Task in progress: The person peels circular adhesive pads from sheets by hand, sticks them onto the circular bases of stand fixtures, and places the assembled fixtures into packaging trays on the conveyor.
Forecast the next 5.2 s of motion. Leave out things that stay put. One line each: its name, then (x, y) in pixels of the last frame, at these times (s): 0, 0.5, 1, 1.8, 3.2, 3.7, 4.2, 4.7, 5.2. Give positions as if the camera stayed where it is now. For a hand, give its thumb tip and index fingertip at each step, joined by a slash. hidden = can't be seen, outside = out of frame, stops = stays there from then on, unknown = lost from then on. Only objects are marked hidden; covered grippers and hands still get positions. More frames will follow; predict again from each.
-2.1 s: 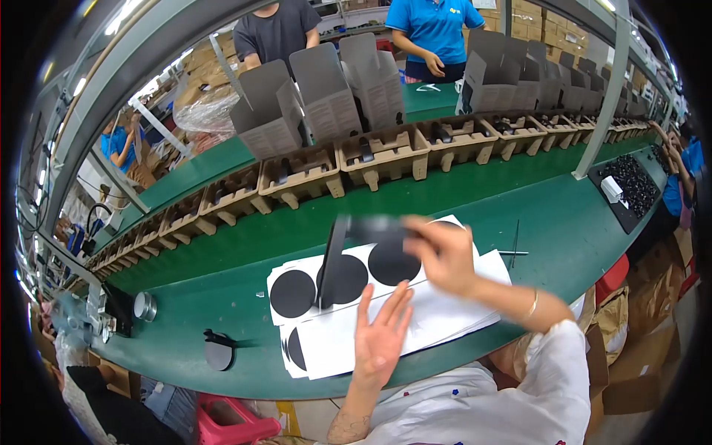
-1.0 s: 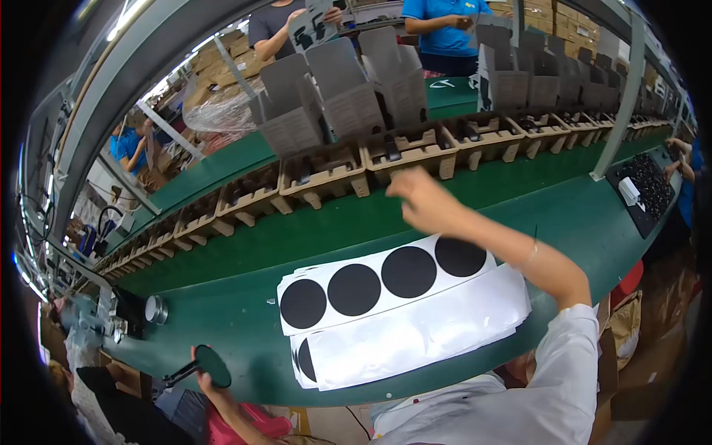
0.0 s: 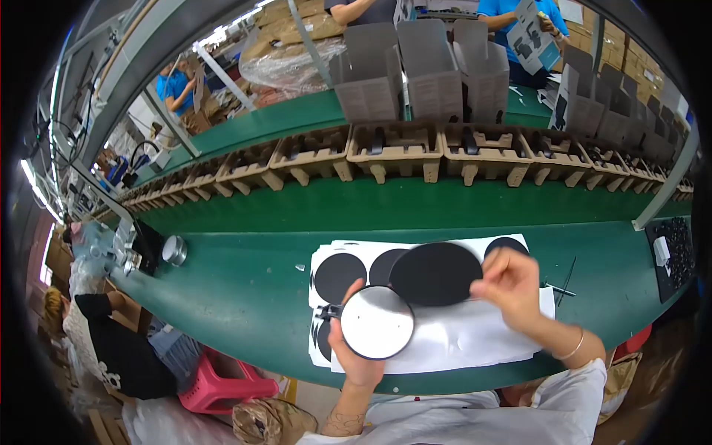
black stand with round base: (374, 322) (385, 334) (368, 336) (335, 334) hidden hidden hidden hidden hidden
black circular adhesive pad: (435, 274) (408, 339) (399, 340) (372, 340) hidden hidden hidden hidden hidden
empty white backing sheet: (445, 336) (445, 336) (445, 336) (445, 336) (445, 336) (397, 343) (618, 368) hidden hidden
left hand: (332, 317)/(360, 280) (344, 333)/(387, 290) (335, 336)/(378, 291) (348, 358)/(346, 299) (332, 370)/(325, 362) (291, 380)/(253, 342) (319, 322)/(309, 293) (358, 319)/(359, 291) (350, 320)/(348, 292)
right hand: (473, 288)/(487, 282) (445, 343)/(453, 340) (436, 347)/(445, 345) (402, 340)/(417, 337) (427, 138)/(435, 136) (374, 361)/(406, 304) (584, 405)/(596, 403) (517, 392)/(524, 384) (406, 277)/(388, 261)

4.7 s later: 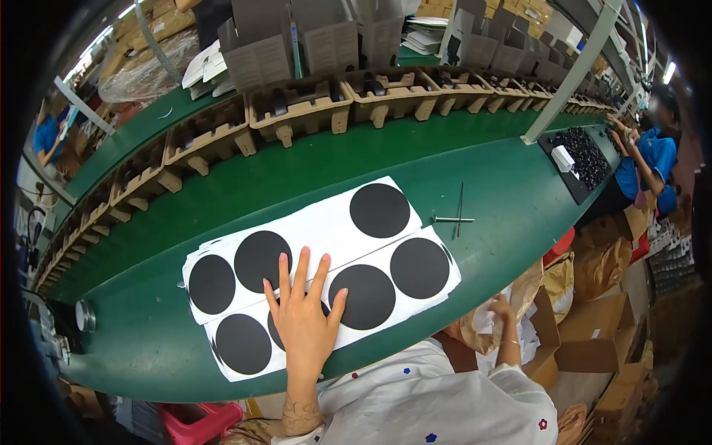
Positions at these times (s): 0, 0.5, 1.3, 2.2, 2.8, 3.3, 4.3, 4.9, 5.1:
black circular adhesive pad: (379, 210) (379, 210) (379, 210) (379, 210) (379, 210) (379, 210) (318, 213) (387, 170) (356, 194)
left hand: (339, 292)/(327, 260) (331, 297)/(315, 266) (316, 295)/(298, 262) (294, 301)/(270, 265) unknown
right hand: (488, 304)/(490, 296) (377, 223)/(353, 212) (342, 218)/(329, 213) (321, 226)/(314, 219) (322, 229)/(307, 222) (317, 233)/(303, 221) (354, 209)/(348, 197) (416, 151)/(401, 148) (384, 163)/(373, 164)

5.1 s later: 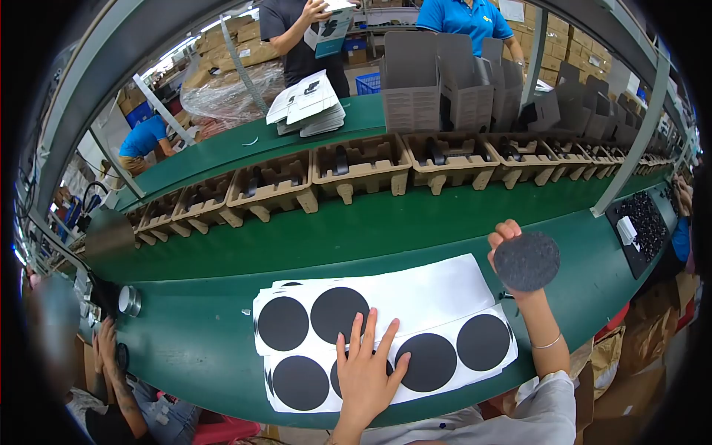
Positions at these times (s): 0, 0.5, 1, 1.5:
black circular adhesive pad: (526, 261) (488, 293) (462, 272) (496, 263)
left hand: (407, 355)/(396, 324) (395, 358)/(383, 325) (386, 360)/(372, 325) unknown
right hand: (531, 236)/(521, 235) (480, 265)/(473, 266) (457, 276)/(443, 248) (474, 262)/(455, 250)

